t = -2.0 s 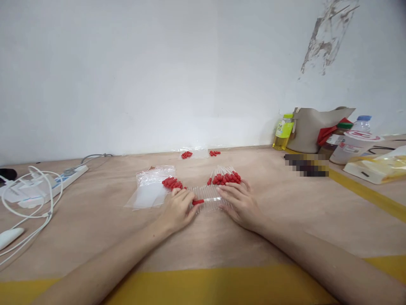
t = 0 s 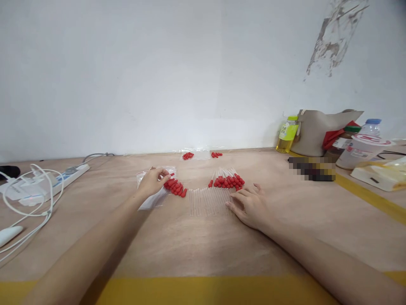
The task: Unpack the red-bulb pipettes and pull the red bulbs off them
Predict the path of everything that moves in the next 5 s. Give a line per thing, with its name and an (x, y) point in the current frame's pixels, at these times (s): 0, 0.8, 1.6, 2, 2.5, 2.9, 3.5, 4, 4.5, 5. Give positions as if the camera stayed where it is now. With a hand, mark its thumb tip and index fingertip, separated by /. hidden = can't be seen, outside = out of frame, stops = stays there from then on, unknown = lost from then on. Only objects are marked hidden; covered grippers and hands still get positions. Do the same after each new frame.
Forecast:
red pipette bulb: (211, 184) (211, 184) (192, 193) (201, 205) (206, 211) (168, 185) (165, 179) (164, 181) hidden hidden
clear pipette tube: (214, 175) (215, 175) (205, 185) (214, 204) (216, 211) (235, 193) (237, 194) hidden hidden hidden
left hand: (170, 176)/(168, 177) (206, 180)/(200, 181) (189, 195)/(188, 196) (197, 207)/(196, 208) (206, 212)/(205, 211) (169, 188)/(173, 188) (163, 180)/(162, 178) (160, 177)/(160, 176) (224, 181)/(216, 180) (208, 183)/(203, 188)
right hand: (229, 202)/(231, 199) (239, 189)/(240, 196) (235, 206)/(236, 197) (221, 207)/(216, 200) (220, 211)/(218, 213) (237, 199)/(233, 200) (241, 195)/(241, 197) (229, 204)/(232, 201) (243, 185)/(244, 187) (241, 189)/(239, 185)

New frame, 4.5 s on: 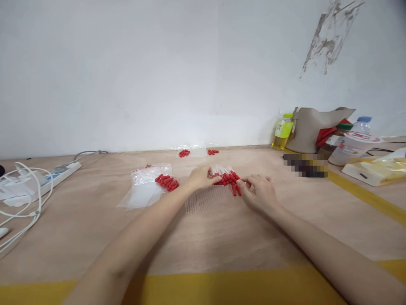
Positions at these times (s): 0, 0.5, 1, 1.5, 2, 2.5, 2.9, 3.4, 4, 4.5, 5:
red pipette bulb: hidden (204, 178) (194, 202) (199, 206) (199, 208) (196, 211) (169, 181) (159, 171) (159, 178) hidden hidden
clear pipette tube: hidden (210, 171) (209, 202) (211, 206) (211, 208) (213, 211) (232, 188) (227, 194) hidden hidden hidden
left hand: (220, 178)/(212, 177) (204, 181)/(199, 186) (192, 204)/(189, 202) (201, 209)/(202, 206) (201, 210)/(197, 211) (192, 208)/(192, 210) (167, 189)/(172, 182) (158, 174)/(154, 170) (158, 171)/(158, 175) (217, 181)/(212, 178) (227, 177)/(229, 176)
right hand: (239, 182)/(240, 184) (237, 186)/(234, 182) (215, 205)/(210, 200) (212, 207)/(210, 206) (215, 207)/(214, 210) (225, 207)/(223, 211) (236, 190)/(232, 189) (227, 196)/(227, 191) (223, 199)/(224, 190) (241, 184)/(239, 185) (242, 183)/(239, 183)

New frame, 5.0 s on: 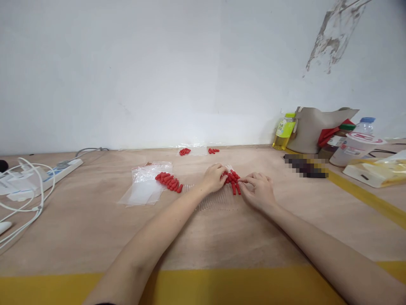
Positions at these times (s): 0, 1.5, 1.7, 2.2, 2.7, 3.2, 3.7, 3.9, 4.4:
red pipette bulb: (225, 174) (199, 211) (198, 211) (157, 175) (166, 173) (162, 176) hidden hidden hidden
clear pipette tube: hidden (210, 210) (210, 210) (231, 186) hidden hidden hidden hidden hidden
red pipette bulb: hidden hidden hidden hidden hidden hidden (213, 178) (213, 175) (191, 196)
clear pipette tube: hidden hidden hidden hidden hidden hidden hidden (217, 169) (206, 192)
left hand: (226, 176)/(229, 175) (197, 210)/(193, 212) (191, 207)/(188, 212) (156, 177)/(157, 171) (163, 175)/(162, 175) (158, 170)/(159, 168) (220, 180)/(212, 177) (217, 177)/(211, 177) (188, 197)/(188, 197)
right hand: (241, 182)/(238, 182) (213, 209)/(212, 210) (219, 209)/(217, 211) (234, 188)/(231, 188) (221, 201)/(224, 192) (222, 202)/(224, 189) (243, 178)/(242, 180) (241, 180)/(241, 182) (220, 197)/(214, 189)

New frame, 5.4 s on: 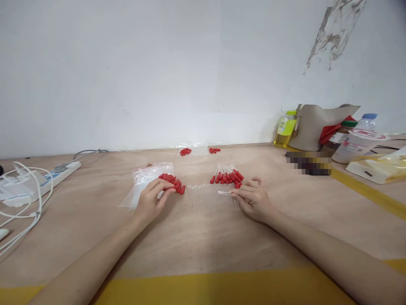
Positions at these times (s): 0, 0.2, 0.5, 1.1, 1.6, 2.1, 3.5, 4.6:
red pipette bulb: (171, 191) (159, 173) (165, 171) (164, 176) hidden hidden hidden hidden
red pipette bulb: (213, 180) (213, 180) (213, 180) (213, 180) (213, 180) (216, 178) (199, 205) (165, 178)
clear pipette tube: (216, 170) (216, 170) (216, 170) (216, 170) (216, 170) (218, 169) (213, 203) (215, 194)
left hand: (174, 190)/(175, 189) (158, 176)/(160, 171) (163, 174)/(161, 170) (161, 174)/(161, 171) (181, 176)/(181, 173) (216, 178)/(211, 183) (198, 207)/(198, 202) (160, 182)/(164, 177)
right hand: (233, 194)/(229, 195) (233, 189)/(229, 189) (229, 194)/(226, 192) (224, 207)/(225, 195) (242, 180)/(238, 185) (264, 209)/(271, 199) (220, 204)/(216, 202) (228, 195)/(225, 196)

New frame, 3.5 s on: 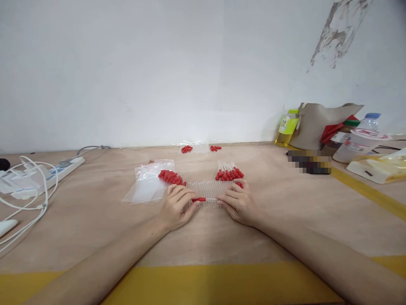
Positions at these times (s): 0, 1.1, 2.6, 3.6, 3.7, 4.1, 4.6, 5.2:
red pipette bulb: (200, 200) (169, 174) hidden hidden hidden hidden hidden hidden
clear pipette tube: (214, 199) (216, 190) (223, 186) hidden hidden hidden hidden hidden
red pipette bulb: hidden hidden hidden (210, 167) (204, 171) (201, 199) (202, 207) (181, 192)
clear pipette tube: hidden hidden hidden (215, 158) (214, 160) (215, 198) (214, 207) (223, 197)
left hand: (199, 202)/(199, 199) (162, 178)/(166, 173) (184, 168)/(183, 170) (208, 170)/(207, 163) (201, 176)/(200, 168) (196, 202)/(201, 197) (204, 209)/(199, 208) (183, 194)/(186, 193)
right hand: (221, 200)/(217, 198) (229, 192)/(226, 193) (223, 184)/(225, 186) (230, 188)/(229, 184) (228, 190)/(227, 174) (221, 200)/(215, 195) (221, 206)/(219, 208) (231, 198)/(229, 201)

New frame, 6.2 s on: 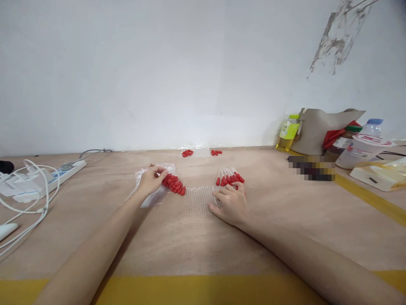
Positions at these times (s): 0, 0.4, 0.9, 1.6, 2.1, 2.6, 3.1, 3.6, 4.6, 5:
red pipette bulb: hidden hidden hidden (218, 181) (200, 202) (206, 207) (207, 214) (168, 177) (161, 177) (163, 177)
clear pipette tube: hidden hidden hidden (220, 172) (214, 201) (217, 208) (217, 215) (224, 191) (219, 199) (220, 199)
left hand: (167, 171)/(166, 173) (165, 169)/(164, 169) (199, 183)/(195, 184) (216, 177)/(212, 181) (194, 203)/(195, 201) (207, 211)/(209, 203) (204, 213)/(203, 217) (164, 182)/(168, 175) (157, 180)/(157, 177) (164, 181)/(165, 173)
right hand: (211, 202)/(215, 199) (207, 209)/(213, 197) (230, 182)/(232, 187) (239, 188)/(238, 188) (220, 214)/(213, 195) (219, 208)/(215, 206) (222, 214)/(219, 215) (230, 196)/(225, 194) (212, 208)/(217, 198) (227, 185)/(229, 182)

